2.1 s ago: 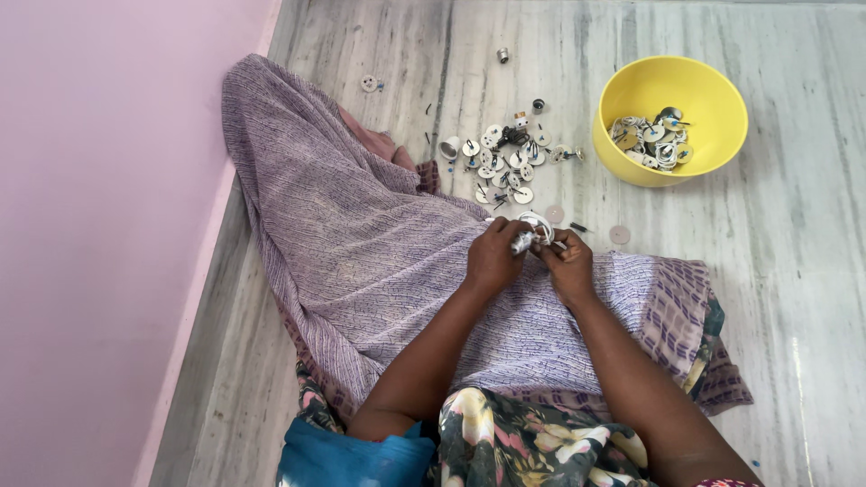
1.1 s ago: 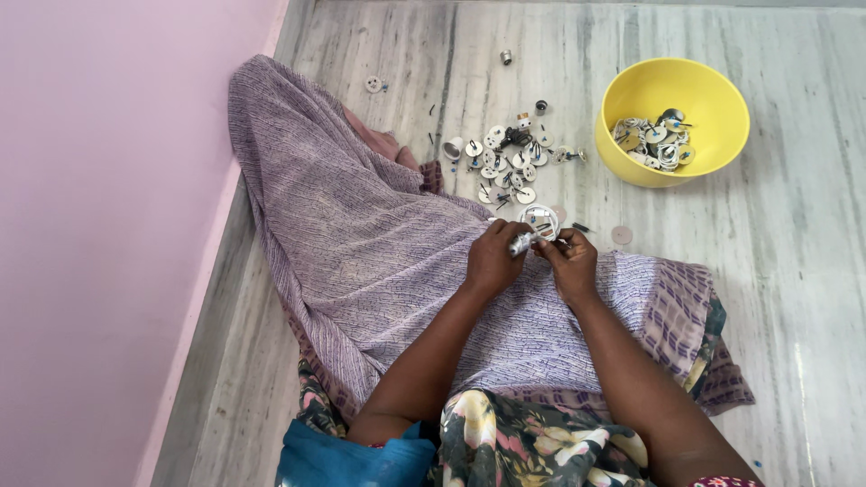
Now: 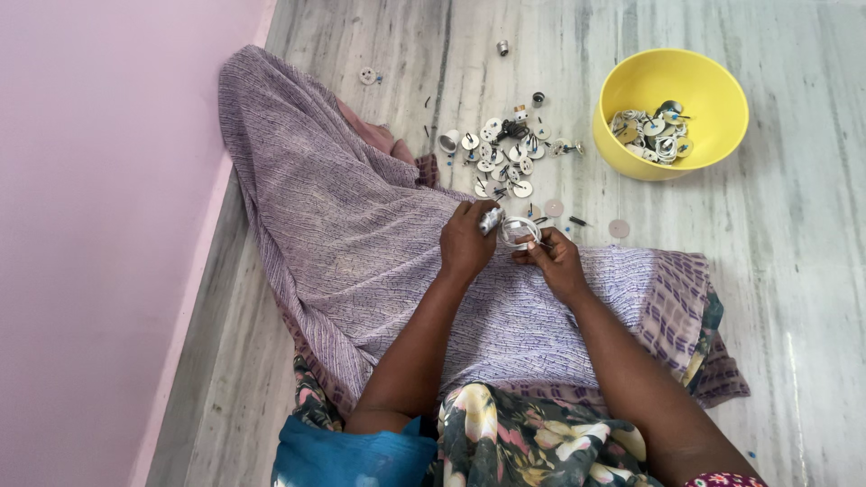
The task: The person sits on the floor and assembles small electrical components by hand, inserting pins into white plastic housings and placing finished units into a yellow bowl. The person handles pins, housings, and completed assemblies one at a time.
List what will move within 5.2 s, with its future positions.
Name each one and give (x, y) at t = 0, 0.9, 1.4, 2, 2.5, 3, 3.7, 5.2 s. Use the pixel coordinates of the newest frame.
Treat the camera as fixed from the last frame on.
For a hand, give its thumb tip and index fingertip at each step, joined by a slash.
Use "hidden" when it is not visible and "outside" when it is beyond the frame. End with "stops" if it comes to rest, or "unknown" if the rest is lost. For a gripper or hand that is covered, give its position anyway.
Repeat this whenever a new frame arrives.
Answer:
coiled white cable: (520, 233) hidden hidden hidden (520, 225) (518, 227) (537, 219) (686, 124)
small white and blue rag: (490, 221) (532, 237) (534, 238) (522, 228) (477, 205) (482, 210) (508, 225) (451, 207)
left hand: (497, 228)/(496, 204) (528, 248)/(535, 217) (534, 246)/(540, 221) (524, 240)/(529, 213) (486, 205)/(484, 188) (484, 216)/(487, 195) (507, 228)/(514, 210) (457, 211)/(458, 190)
right hand: (531, 244)/(526, 239) (536, 237)/(530, 222) (530, 238)/(531, 213) (531, 227)/(519, 214) (536, 227)/(524, 212) (535, 229)/(522, 214) (553, 222)/(542, 207) (658, 142)/(634, 145)

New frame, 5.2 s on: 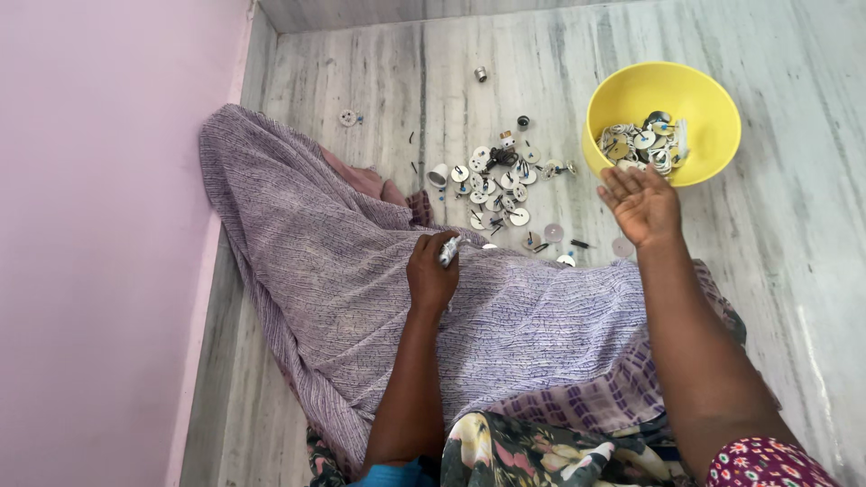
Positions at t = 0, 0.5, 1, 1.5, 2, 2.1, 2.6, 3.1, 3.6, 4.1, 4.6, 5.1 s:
coiled white cable: (679, 141) (663, 148) stops
coiled black cable: (502, 156) (502, 156) (503, 159) (553, 209) (555, 209) (555, 217) (522, 236) (528, 238) (525, 237) (522, 243) (527, 263) (524, 236)
small white and blue rag: (449, 250) (452, 253) (451, 250) (480, 257) (494, 263) (492, 262) (475, 249) (537, 281) (528, 277) (503, 263) (513, 266) (500, 251)
left hand: (456, 254)/(454, 234) (459, 258)/(457, 236) (457, 257)/(456, 236) (484, 266)/(488, 243) (501, 271)/(505, 251) (504, 265)/(505, 246) (480, 246)/(461, 222) (541, 292)/(546, 268) (532, 286)/(537, 262) (510, 267)/(509, 247) (521, 272)/(516, 247) (504, 257)/(501, 235)
right hand: (653, 160)/(628, 164) (501, 154)/(502, 149) (506, 179)/(496, 162) (562, 208)/(557, 191) (564, 208)/(561, 196) (563, 216)/(560, 208) (535, 243)/(533, 231) (541, 240)/(540, 230) (540, 241)/(539, 232) (538, 242)/(534, 234) (528, 246)/(516, 255) (531, 245)/(526, 243)

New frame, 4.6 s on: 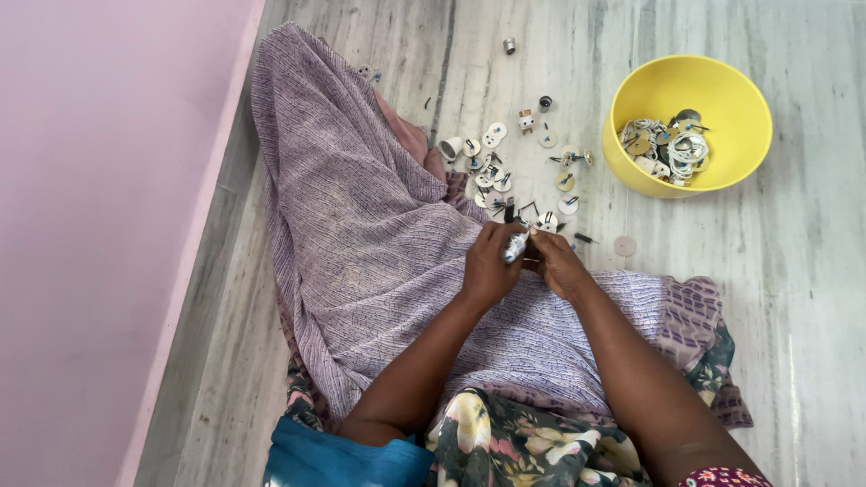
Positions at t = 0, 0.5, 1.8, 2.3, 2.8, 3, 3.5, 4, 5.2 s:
coiled black cable: (530, 248) (531, 219) (525, 227) (534, 222) (527, 235) (525, 238) (536, 242) (518, 244) (570, 208)
small white and blue rag: (516, 248) (504, 230) (481, 230) (525, 255) (531, 263) (493, 240) (519, 249) (484, 245) (525, 264)
left hand: (523, 255)/(522, 228) (508, 237)/(509, 214) (490, 235)/(488, 213) (525, 264)/(532, 239) (531, 275)/(537, 247) (496, 248)/(498, 224) (517, 262)/(523, 233) (492, 251)/(502, 226) (538, 262)/(529, 260)
right hand: (534, 230)/(520, 238) (537, 230)/(533, 228) (531, 235)/(523, 234) (539, 233)/(534, 227) (532, 246)/(529, 226) (532, 241)/(529, 229) (535, 239)/(530, 229) (530, 237)/(528, 227) (577, 216)/(578, 197)

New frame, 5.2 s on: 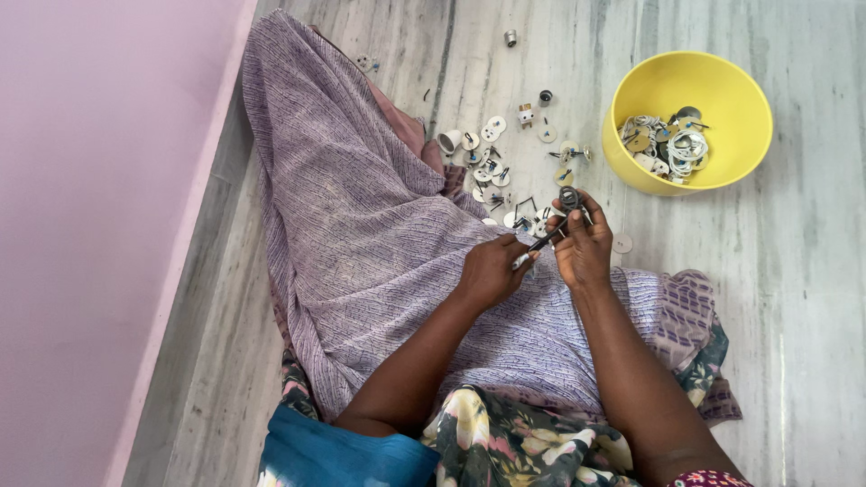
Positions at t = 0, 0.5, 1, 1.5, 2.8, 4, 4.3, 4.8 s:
coiled black cable: (568, 204) (553, 202) (552, 203) (522, 225) (557, 195) (571, 195) (557, 198) (543, 202)
small white and blue rag: (522, 260) (515, 253) (522, 264) (493, 227) (480, 223) (510, 248) (504, 238) (487, 233)
left hand: (536, 258)/(526, 256) (529, 250)/(524, 243) (527, 267)/(524, 257) (507, 224)/(502, 210) (494, 225)/(489, 209) (525, 254)/(522, 240) (527, 251)/(513, 228) (509, 229)/(496, 228)
right hand: (575, 212)/(577, 193) (554, 220)/(531, 210) (561, 217)/(547, 221) (519, 237)/(524, 240) (555, 217)/(549, 214) (568, 213)/(563, 211) (555, 216)/(550, 214) (550, 219)/(543, 224)

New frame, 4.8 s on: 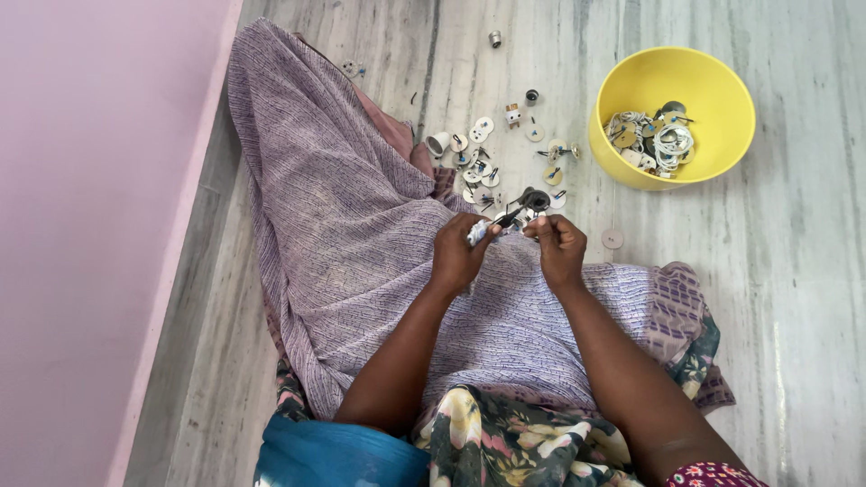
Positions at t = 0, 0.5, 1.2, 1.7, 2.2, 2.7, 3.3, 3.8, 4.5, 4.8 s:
coiled black cable: (533, 202) (540, 211) (528, 221) (544, 207) (536, 211) (571, 189) (621, 142) stops
small white and blue rag: (478, 234) (478, 243) (433, 231) (512, 250) (506, 223) (493, 245) (474, 237) (474, 242) (477, 238) (488, 239)
white plastic disc with pin: hidden hidden hidden hidden hidden hidden (533, 227) (537, 227) (527, 226) (512, 238)
left hand: (499, 229)/(487, 229) (500, 232)/(492, 239) (445, 209)/(443, 207) (523, 259)/(530, 243) (517, 227)/(521, 210) (509, 251)/(513, 236) (491, 238)/(491, 226) (490, 244)/(491, 232) (491, 240)/(488, 227) (505, 236)/(497, 231)
right hand: (541, 218)/(534, 223) (532, 222)/(538, 198) (520, 232)/(528, 207) (547, 214)/(545, 203) (543, 217)/(538, 208) (575, 189)/(577, 182) (554, 215)/(552, 198) (538, 243)/(540, 223) (533, 220)/(533, 213) (518, 238)/(515, 228)

